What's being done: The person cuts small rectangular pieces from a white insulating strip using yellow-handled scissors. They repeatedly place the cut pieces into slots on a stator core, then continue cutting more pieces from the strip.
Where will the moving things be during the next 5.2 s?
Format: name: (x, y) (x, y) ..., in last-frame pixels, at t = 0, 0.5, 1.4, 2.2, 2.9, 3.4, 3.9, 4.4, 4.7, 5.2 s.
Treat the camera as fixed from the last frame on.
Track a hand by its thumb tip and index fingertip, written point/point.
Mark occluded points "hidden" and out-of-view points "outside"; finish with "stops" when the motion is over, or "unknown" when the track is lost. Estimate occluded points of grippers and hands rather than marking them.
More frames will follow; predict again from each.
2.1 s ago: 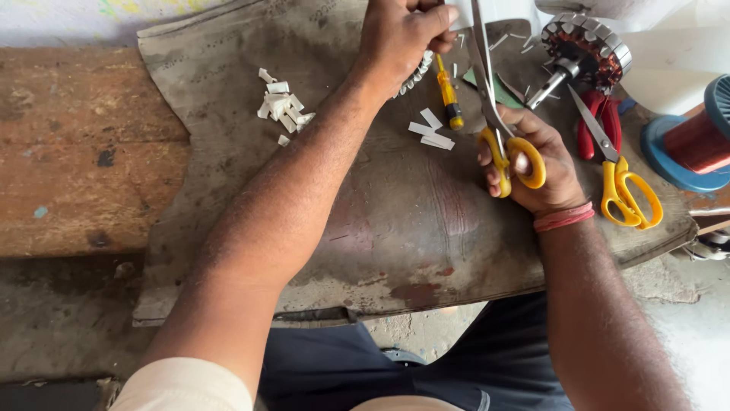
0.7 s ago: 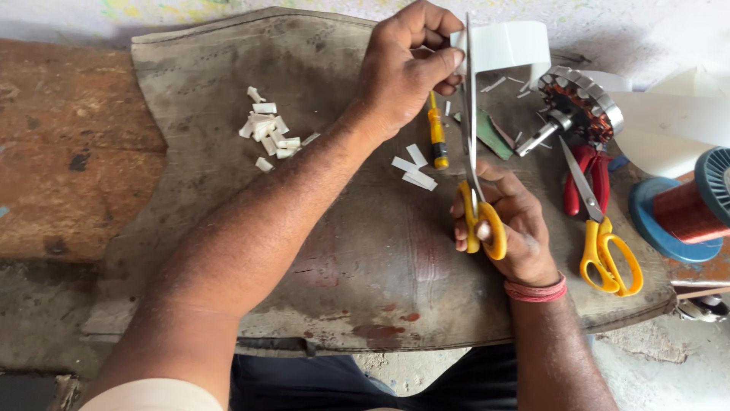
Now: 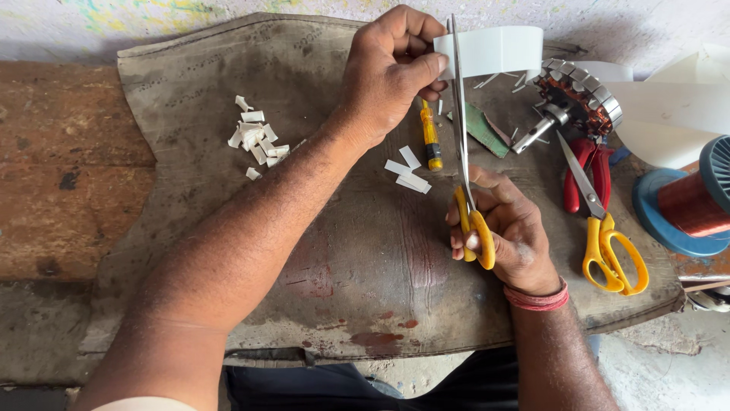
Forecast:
yellow-handled scissors: (467, 183) (467, 183) (470, 183) (468, 187) (470, 187) (514, 163) (478, 189) (472, 183) stops
white insulating strip: (496, 51) (496, 54) (492, 53) (486, 55) (489, 60) (492, 88) (492, 36) (494, 52) (484, 53) (484, 53)
left hand: (440, 56)/(441, 40) (442, 59)/(444, 45) (443, 58)/(444, 46) (440, 59)/(432, 62) (443, 61)/(427, 66) (422, 132)/(439, 134) (409, 1)/(408, 20) (438, 56)/(443, 34) stops
right hand: (467, 236)/(465, 172) (469, 239)/(466, 172) (474, 237)/(468, 173) (477, 247)/(468, 180) (481, 245)/(469, 183) (532, 223)/(513, 168) (522, 239)/(473, 178) (492, 237)/(470, 172) (482, 242)/(467, 176) (479, 240)/(467, 175)

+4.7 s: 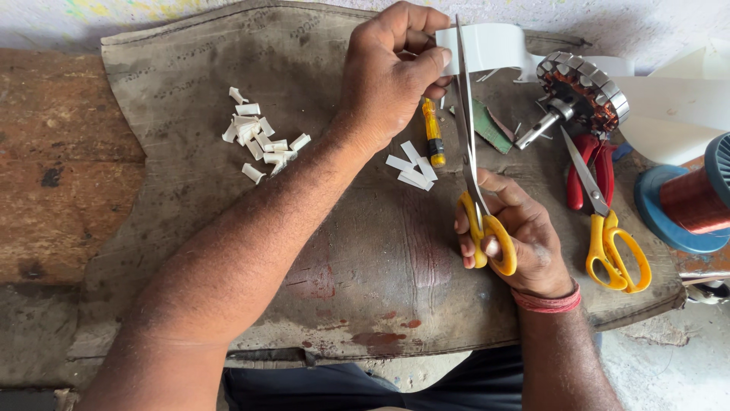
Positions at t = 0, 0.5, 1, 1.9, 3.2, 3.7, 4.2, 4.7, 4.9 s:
yellow-handled scissors: (473, 185) (473, 184) (472, 185) (476, 185) (478, 185) (509, 166) (475, 184) stops
white insulating strip: (493, 47) (493, 47) (495, 47) (493, 45) (502, 42) (475, 105) (483, 18) (492, 37) (492, 36)
left hand: (442, 50)/(446, 28) (445, 51)/(449, 31) (445, 50)/(449, 33) (450, 46)/(446, 38) (448, 47)/(440, 49) (433, 92)/(440, 92) (414, 11)/(408, 14) (444, 41)/(443, 28) (442, 41)/(443, 29)
right hand: (488, 247)/(471, 176) (486, 245)/(472, 175) (482, 245)/(470, 175) (485, 245)/(473, 179) (498, 251)/(480, 182) (526, 227)/(505, 169) (521, 239)/(470, 177) (494, 246)/(472, 173) (490, 246)/(471, 174)

